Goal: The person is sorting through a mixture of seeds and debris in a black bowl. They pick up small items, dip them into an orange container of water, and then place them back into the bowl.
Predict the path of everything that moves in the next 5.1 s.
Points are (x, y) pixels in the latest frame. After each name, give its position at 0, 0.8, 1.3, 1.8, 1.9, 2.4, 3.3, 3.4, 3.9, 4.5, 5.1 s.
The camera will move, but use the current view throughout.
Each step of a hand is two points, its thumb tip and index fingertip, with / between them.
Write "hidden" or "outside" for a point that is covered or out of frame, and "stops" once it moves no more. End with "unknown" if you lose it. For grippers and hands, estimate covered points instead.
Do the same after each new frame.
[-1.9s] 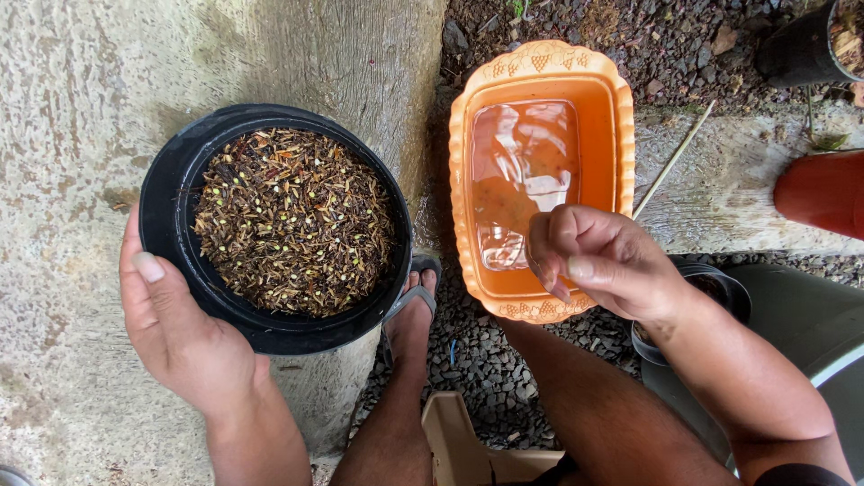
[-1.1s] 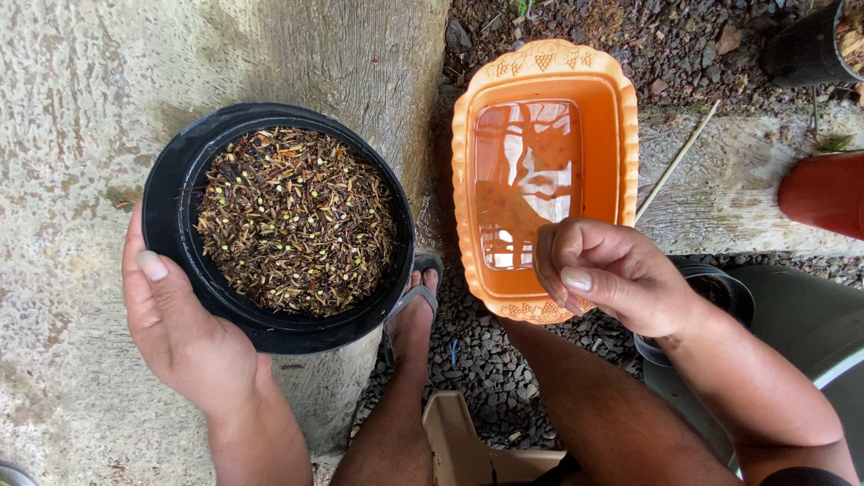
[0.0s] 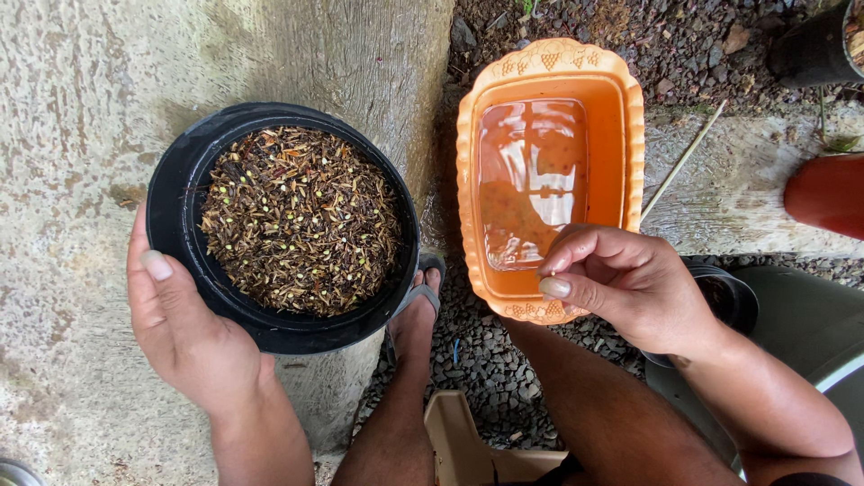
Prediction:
black plastic bowl of seeds and husks: (282, 227) (284, 224) (289, 224) (291, 224) (291, 224) (312, 207) (344, 176) (345, 176) (344, 186) (328, 175) (320, 175)
left hand: (149, 255)/(147, 201) (151, 254)/(151, 199) (155, 251)/(155, 195) (155, 249)/(154, 194) (157, 249)/(157, 193) (169, 236)/(171, 182) (219, 198)/(228, 150) (222, 200)/(231, 152) (219, 213)/(233, 161) (232, 195)/(232, 148) (244, 190)/(230, 145)
right hand: (559, 286)/(550, 272) (545, 230)/(541, 227) (499, 195)/(509, 190) (512, 199)/(507, 201) (521, 193)/(509, 191) (522, 182)/(526, 173) (584, 177)/(588, 169) (582, 182)/(585, 177) (582, 204)/(582, 194) (558, 214)/(557, 207) (315, 229)/(298, 220)

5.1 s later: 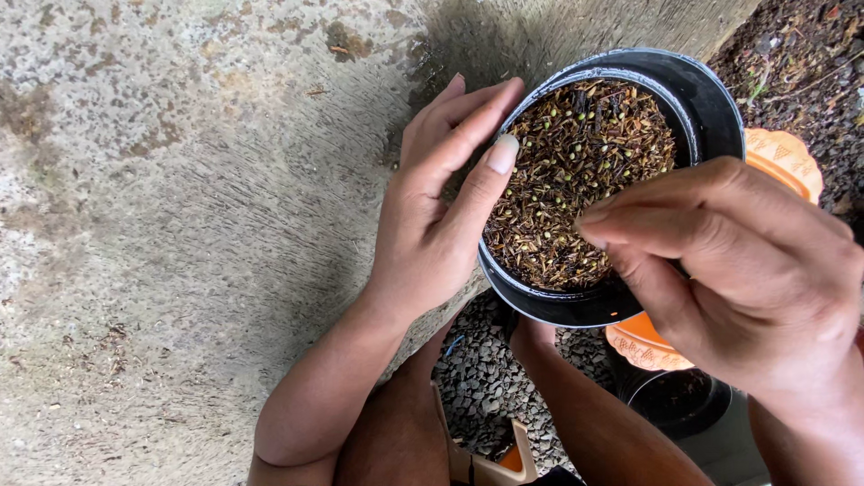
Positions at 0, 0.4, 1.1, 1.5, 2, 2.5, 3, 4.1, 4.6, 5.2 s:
black plastic bowl of seeds and husks: (607, 186) (611, 181) (611, 184) (610, 186) (612, 186) (611, 186) (609, 187) (611, 186) (610, 188) (579, 183)
left hand: (507, 155)/(511, 104) (514, 152)/(516, 100) (516, 153)/(518, 104) (509, 158)/(513, 104) (509, 158)/(517, 105) (511, 155)/(516, 104) (506, 160)/(512, 110) (509, 158)/(513, 106) (507, 159)/(512, 108) (482, 145)/(482, 87)
right hand: (597, 237)/(601, 225) (543, 271)/(555, 253) (577, 251)/(561, 224) (575, 272)/(547, 250) (559, 267)/(533, 248) (565, 266)/(552, 248) (568, 294)/(575, 299) (572, 283)/(561, 273) (563, 281)/(545, 273) (711, 251)/(738, 259)

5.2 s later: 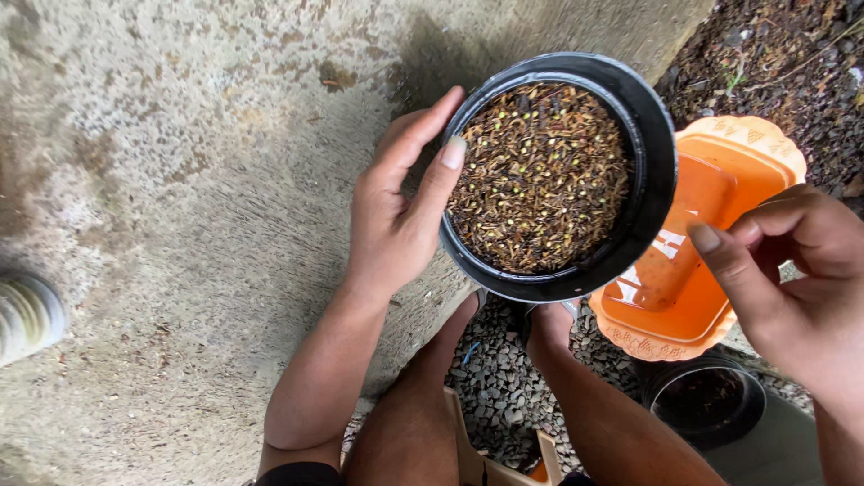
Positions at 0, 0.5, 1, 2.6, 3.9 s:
black plastic bowl of seeds and husks: (555, 177) (518, 171) (544, 180) stops
left hand: (457, 148)/(456, 98) (420, 137)/(421, 102) (536, 339)/(519, 329) (773, 363)/(765, 319) (798, 466)/(800, 405)
right hand: (704, 236)/(733, 242) (695, 248)/(709, 258) (682, 224)/(701, 241) unknown

